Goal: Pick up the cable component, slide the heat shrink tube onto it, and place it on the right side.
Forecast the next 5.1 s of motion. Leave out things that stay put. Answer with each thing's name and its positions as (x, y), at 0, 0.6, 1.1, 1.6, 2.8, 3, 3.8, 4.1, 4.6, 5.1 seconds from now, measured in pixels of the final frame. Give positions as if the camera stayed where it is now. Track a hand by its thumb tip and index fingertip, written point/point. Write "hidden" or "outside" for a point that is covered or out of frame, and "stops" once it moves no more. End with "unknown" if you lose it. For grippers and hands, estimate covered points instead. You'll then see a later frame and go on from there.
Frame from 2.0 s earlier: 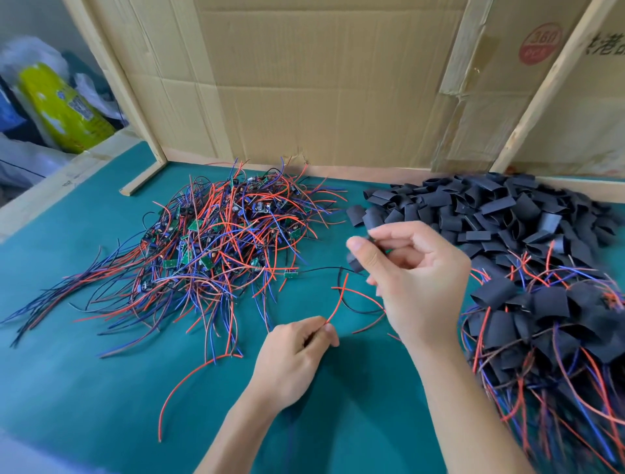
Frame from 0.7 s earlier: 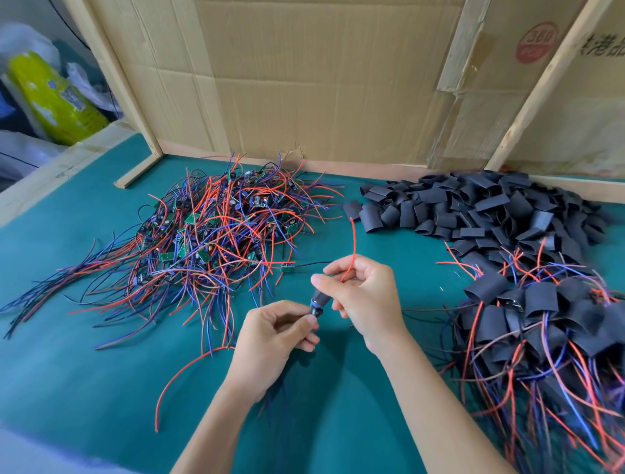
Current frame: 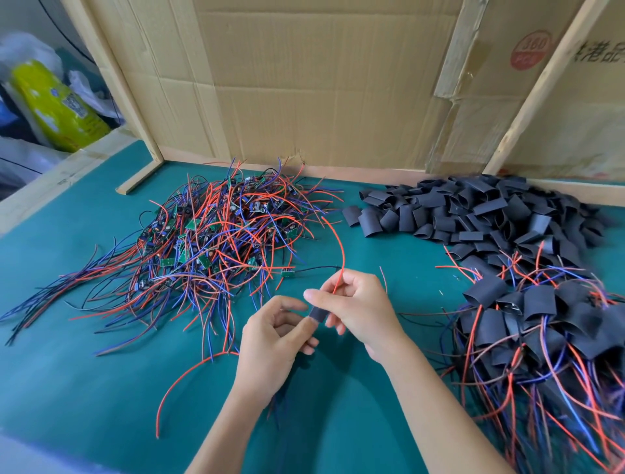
small circuit board with wires: (317, 316) (457, 271) hidden hidden hidden hidden hidden hidden hidden hidden
black heat shrink tube: (319, 313) (456, 269) hidden hidden hidden hidden hidden hidden hidden hidden
small circuit board with wires: (288, 273) (288, 273) (288, 273) (304, 262) (297, 324) (298, 331) (309, 331) (315, 333) (312, 326) (322, 312)
black heat shrink tube: (370, 222) (370, 222) (370, 222) (370, 222) (328, 261) (304, 310) (374, 250) (375, 243) (320, 305) (341, 286)
left hand: (309, 321)/(307, 317) (302, 313)/(307, 325) (298, 324)/(306, 328) (291, 316)/(302, 318) (291, 307)/(304, 299) (287, 309)/(301, 291) (311, 325)/(326, 307) (319, 327)/(334, 311) (310, 321)/(320, 298) (317, 328)/(319, 314)
right hand: (306, 295)/(323, 298) (440, 248)/(447, 246) (351, 266)/(347, 252) (309, 268)/(314, 270) (334, 266)/(345, 278) (301, 317)/(315, 311) (385, 237)/(394, 235) (389, 227)/(394, 228) (318, 286)/(325, 282) (345, 269)/(352, 269)

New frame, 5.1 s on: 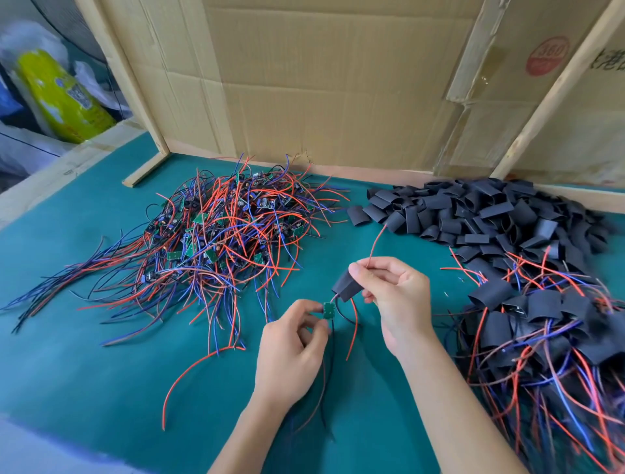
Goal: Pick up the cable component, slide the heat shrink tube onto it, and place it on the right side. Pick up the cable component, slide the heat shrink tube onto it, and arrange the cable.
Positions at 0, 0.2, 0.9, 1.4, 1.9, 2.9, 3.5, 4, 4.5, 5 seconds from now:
small circuit board with wires: (328, 310) (326, 309) (320, 311) (347, 294) hidden hidden hidden hidden hidden hidden
black heat shrink tube: (348, 284) (343, 288) (322, 307) (346, 294) hidden hidden hidden hidden hidden hidden
small circuit board with wires: hidden hidden hidden hidden hidden (287, 310) (311, 324) (305, 325) (303, 323) (292, 325)
left hand: (323, 326)/(326, 312) (319, 324)/(321, 317) (307, 318)/(308, 308) (319, 310)/(317, 325) (306, 324)/(315, 320) (279, 294)/(299, 298) (322, 326)/(317, 315) (305, 320)/(318, 314) (304, 316)/(315, 317) (293, 329)/(305, 307)
right hand: (352, 268)/(359, 268) (347, 270)/(355, 270) (320, 282)/(333, 289) (340, 277)/(344, 279) (469, 204)/(457, 181) (331, 344)/(336, 345) (319, 410)/(325, 408) (353, 257)/(354, 255) (380, 237)/(390, 220) (374, 228)/(381, 218)

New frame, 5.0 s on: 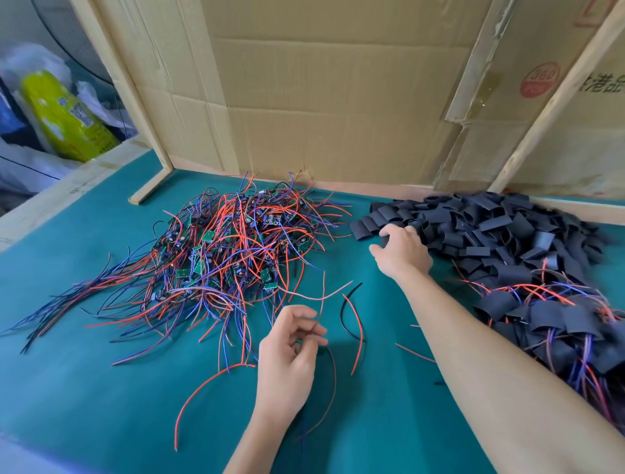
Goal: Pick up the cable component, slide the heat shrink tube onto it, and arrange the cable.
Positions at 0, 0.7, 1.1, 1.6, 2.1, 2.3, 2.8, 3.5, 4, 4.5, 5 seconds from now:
small circuit board with wires: (301, 340) (296, 343) (312, 355) (313, 358) (315, 358) (314, 359) (316, 354) (321, 336) (322, 331) stops
black heat shrink tube: hidden (393, 286) (394, 280) (394, 287) (389, 283) (379, 287) (344, 299) (345, 291) (332, 303) (334, 305) (333, 308)
left hand: (301, 345)/(313, 323) (311, 325)/(321, 325) (305, 323)/(316, 327) (305, 324)/(316, 328) (309, 325)/(320, 328) (307, 324)/(317, 327) (309, 325)/(318, 329) (329, 336)/(333, 329) (327, 343)/(326, 324) (321, 340)/(320, 331) (319, 335)/(317, 334)
right hand: (377, 243)/(384, 233) (390, 281)/(406, 284) (388, 260)/(404, 269) (397, 257)/(403, 284) (401, 258)/(386, 276) (391, 259)/(378, 282) (348, 269)/(351, 286) (328, 296)/(336, 294) (316, 311)/(323, 304) (321, 312)/(328, 306) (319, 315)/(327, 315)

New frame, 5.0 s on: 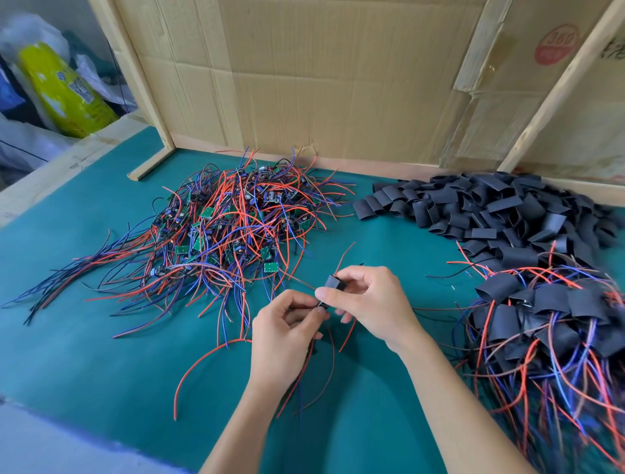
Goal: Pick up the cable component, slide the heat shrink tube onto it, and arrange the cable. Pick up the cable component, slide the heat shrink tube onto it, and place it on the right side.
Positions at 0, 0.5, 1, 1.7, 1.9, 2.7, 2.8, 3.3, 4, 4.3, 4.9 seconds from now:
small circuit board with wires: (321, 306) (322, 306) (318, 294) hidden hidden hidden hidden hidden hidden hidden hidden
black heat shrink tube: (333, 286) (325, 302) (319, 290) hidden hidden hidden hidden hidden hidden hidden hidden
small circuit board with wires: (270, 267) (270, 267) (270, 267) (270, 267) (270, 267) (333, 239) (333, 255) (306, 298) (308, 297) (307, 295) (313, 297)
black heat shrink tube: (363, 209) (363, 209) (363, 209) (363, 209) (363, 209) (363, 209) (363, 209) (363, 209) (340, 242) (319, 290) (330, 286)
left hand: (319, 312)/(316, 311) (317, 313)/(322, 302) (318, 297)/(309, 307) (303, 314)/(307, 301) (301, 317)/(308, 306) (303, 310)/(314, 307) (303, 297)/(316, 299) (305, 304)/(309, 291) (303, 307)/(302, 285) (302, 307)/(308, 292) (308, 307)/(308, 290)
right hand: (318, 292)/(327, 293) (312, 287)/(323, 303) (310, 289)/(313, 290) (582, 228)/(604, 211) (315, 261)/(300, 256) (336, 242)/(333, 230) (337, 260)/(332, 248) (346, 247)/(338, 235) (351, 247)/(349, 245) (315, 307)/(314, 283) (337, 276)/(346, 273)

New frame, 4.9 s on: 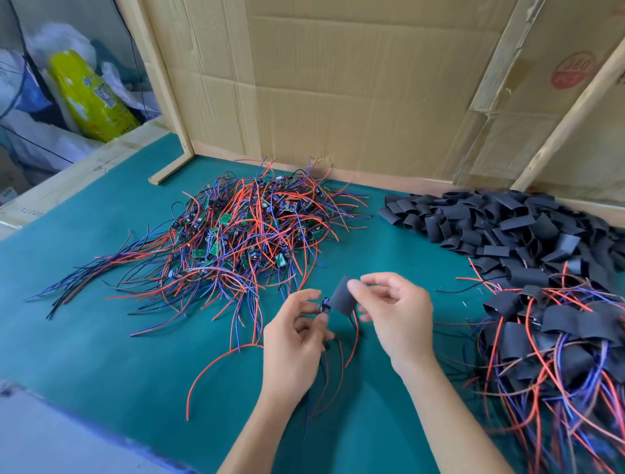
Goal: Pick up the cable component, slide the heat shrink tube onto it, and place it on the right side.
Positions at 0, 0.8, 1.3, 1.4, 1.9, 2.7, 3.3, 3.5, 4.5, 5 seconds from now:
small circuit board with wires: (325, 306) (334, 312) (329, 308) (329, 307) (330, 312) (429, 293) hidden hidden hidden hidden
black heat shrink tube: (343, 296) (348, 299) (342, 297) (347, 295) (343, 305) (428, 290) hidden hidden hidden hidden
small circuit board with wires: (280, 260) (280, 260) (280, 260) (280, 260) (280, 260) (280, 260) (280, 260) (271, 257) (308, 246) (330, 316)
left hand: (319, 316)/(320, 300) (325, 323)/(332, 312) (320, 320)/(327, 311) (320, 319)/(325, 310) (327, 321)/(326, 313) (326, 316)/(326, 324) (324, 326)/(331, 323) (323, 327)/(322, 332) (307, 324)/(318, 319) (315, 306)/(336, 317)
right hand: (349, 287)/(359, 284) (361, 285)/(359, 286) (331, 313)/(337, 292) (334, 311)/(342, 288) (349, 292)/(355, 289) (420, 269)/(417, 267) (308, 265)/(285, 261) (284, 265)/(269, 254) (298, 248)/(309, 250) (336, 314)/(325, 332)

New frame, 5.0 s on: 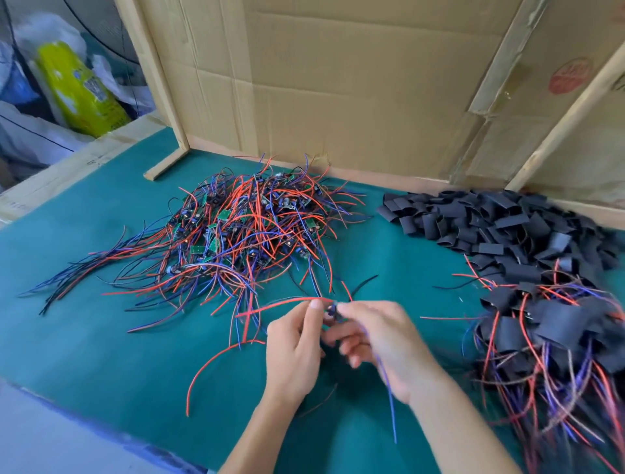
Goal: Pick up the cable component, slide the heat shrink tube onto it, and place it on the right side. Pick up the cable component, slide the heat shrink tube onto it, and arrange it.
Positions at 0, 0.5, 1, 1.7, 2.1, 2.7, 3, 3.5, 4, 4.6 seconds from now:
small circuit board with wires: (331, 312) (319, 319) (321, 320) (325, 329) (331, 334) (331, 336) (329, 333) (341, 314) (336, 318) (333, 314)
black heat shrink tube: hidden hidden (375, 258) (392, 252) (396, 253) (370, 271) (349, 293) (357, 292) (342, 310) (336, 310)
left hand: (317, 302)/(337, 313) (329, 310)/(323, 332) (332, 306)/(328, 329) (340, 315)/(335, 330) (346, 320)/(338, 333) (347, 320)/(338, 335) (349, 316)/(344, 326) (339, 328)/(334, 311) (328, 325)/(332, 315) (326, 321)/(337, 320)
right hand: (338, 310)/(327, 328) (401, 239)/(401, 226) (378, 256)/(381, 250) (387, 259)/(393, 242) (402, 243)/(410, 243) (366, 266)/(383, 255) (346, 282)/(362, 264) (356, 285)/(364, 280) (334, 296)/(343, 298) (327, 291)/(336, 304)

